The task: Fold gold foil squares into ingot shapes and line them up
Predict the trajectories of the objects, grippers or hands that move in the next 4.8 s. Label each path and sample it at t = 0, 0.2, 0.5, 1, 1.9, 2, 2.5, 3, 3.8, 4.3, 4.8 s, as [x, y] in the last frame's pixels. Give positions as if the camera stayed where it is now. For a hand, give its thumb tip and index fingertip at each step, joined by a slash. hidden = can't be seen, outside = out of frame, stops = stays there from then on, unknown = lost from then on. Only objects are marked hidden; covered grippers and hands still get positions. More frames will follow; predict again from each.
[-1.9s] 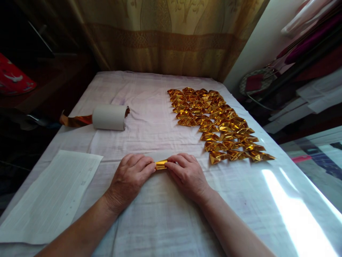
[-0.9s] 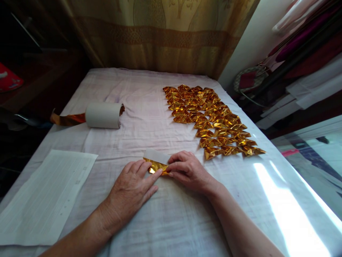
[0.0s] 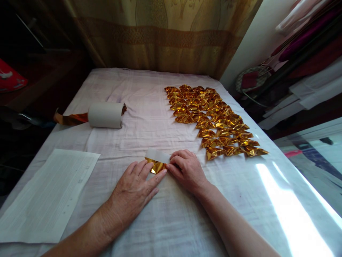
gold foil square folded into an ingot: [157, 163] [157, 163] [157, 163] [157, 164] [157, 165] [157, 165] [157, 168] [159, 170] [158, 165] stops
right hand: [167, 165]/[170, 167] [166, 165]/[170, 167] [166, 165]/[170, 167] [167, 165]/[168, 166] [166, 169]/[164, 169] [163, 172]/[164, 169] [163, 176]/[165, 169] [165, 171]/[166, 169] [166, 160]/[168, 163] [167, 159]/[167, 162] [159, 177]/[158, 156]

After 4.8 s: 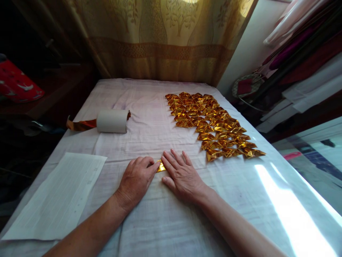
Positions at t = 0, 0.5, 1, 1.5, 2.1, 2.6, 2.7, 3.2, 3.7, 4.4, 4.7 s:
left hand: [155, 170]/[159, 166] [154, 170]/[160, 166] [155, 170]/[159, 167] [145, 177]/[149, 176] [151, 170]/[153, 167] [160, 179]/[157, 168] [159, 177]/[155, 168] [151, 168]/[151, 159] [154, 175]/[153, 177] [155, 179]/[155, 179] [156, 180]/[154, 178]
right hand: [162, 178]/[160, 158] [177, 179]/[173, 163] [163, 179]/[162, 159] [163, 179]/[162, 159] [169, 172]/[167, 160] [163, 179]/[162, 177] [163, 181]/[161, 177] [171, 175]/[160, 171] [161, 183]/[158, 183] [161, 176]/[162, 179] [162, 175]/[163, 178]

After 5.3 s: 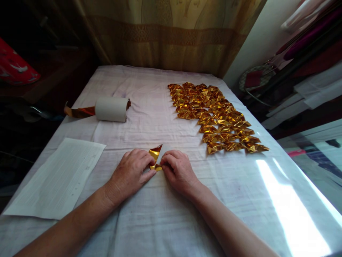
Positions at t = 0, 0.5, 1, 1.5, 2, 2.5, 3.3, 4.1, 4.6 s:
left hand: [154, 169]/[152, 167] [153, 170]/[152, 167] [151, 165]/[152, 165] [147, 161]/[151, 162] [151, 162]/[149, 160] [158, 165]/[152, 159] [160, 175]/[165, 165] [157, 177]/[162, 169] [156, 178]/[159, 173]
right hand: [164, 165]/[161, 166] [164, 164]/[160, 165] [180, 163]/[170, 151] [181, 164]/[168, 153] [170, 165]/[165, 163] [168, 161]/[167, 161] [168, 158]/[168, 160] [170, 157]/[168, 158] [168, 157]/[167, 157]

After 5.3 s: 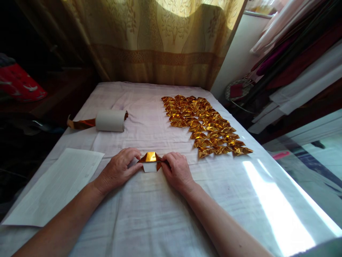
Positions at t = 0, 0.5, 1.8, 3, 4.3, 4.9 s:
gold foil square folded into an ingot: [151, 161] [151, 160] [150, 161] [152, 160] [159, 158] [162, 162]
left hand: [142, 164]/[141, 161] [144, 170]/[146, 167] [142, 166]/[144, 166] [143, 161]/[145, 159] [156, 178]/[160, 164] [155, 177]/[159, 166]
right hand: [163, 162]/[162, 163] [158, 171]/[156, 165] [157, 166]/[154, 167] [162, 160]/[158, 159] [160, 176]/[158, 158] [167, 175]/[165, 159]

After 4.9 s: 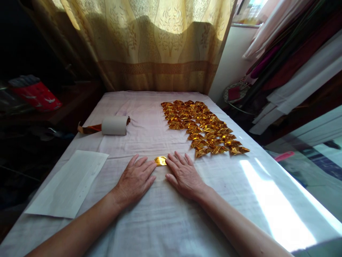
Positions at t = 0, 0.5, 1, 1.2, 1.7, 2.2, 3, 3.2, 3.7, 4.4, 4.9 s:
gold foil square folded into an ingot: [161, 161] [163, 165] [161, 161] [157, 152] [153, 141] [151, 142] [151, 141] [152, 142] [152, 143] [161, 136] [177, 133]
left hand: [154, 176]/[157, 165] [155, 170]/[160, 166] [155, 164]/[155, 163] [149, 155]/[149, 157] [146, 142]/[146, 142] [144, 144]/[145, 141] [143, 142]/[144, 142] [143, 142]/[145, 142] [143, 144]/[146, 143] [148, 144]/[148, 143] [145, 143]/[148, 144]
right hand: [165, 174]/[164, 159] [168, 175]/[165, 163] [168, 163]/[167, 165] [166, 150]/[165, 157] [159, 141]/[156, 141] [159, 140]/[155, 140] [160, 140]/[157, 140] [160, 140]/[157, 140] [159, 140]/[156, 142] [170, 132]/[169, 135] [187, 131]/[185, 131]

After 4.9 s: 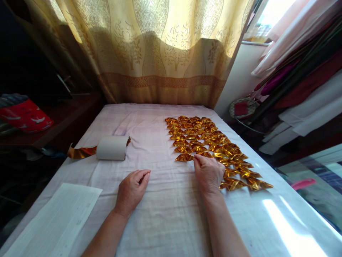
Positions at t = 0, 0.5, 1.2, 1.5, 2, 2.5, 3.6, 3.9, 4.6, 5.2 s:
gold foil square with white backing: hidden hidden hidden hidden [100, 150] [104, 153] [143, 197] [150, 199] [152, 200] [156, 214]
left hand: [147, 174]/[151, 173] [147, 174]/[150, 173] [140, 169]/[143, 166] [123, 154]/[107, 145] [118, 153]/[109, 145] [114, 158]/[116, 151] [150, 213]/[148, 193] [158, 221]/[155, 200] [145, 215]/[148, 210] [145, 213]/[148, 198]
right hand: [196, 158]/[194, 156] [185, 164]/[181, 163] [171, 167]/[168, 169] [172, 166]/[169, 169] [172, 166]/[168, 169] [171, 166]/[167, 168] [169, 170]/[165, 166] [164, 204]/[159, 194] [165, 217]/[161, 206] [175, 211]/[171, 212]

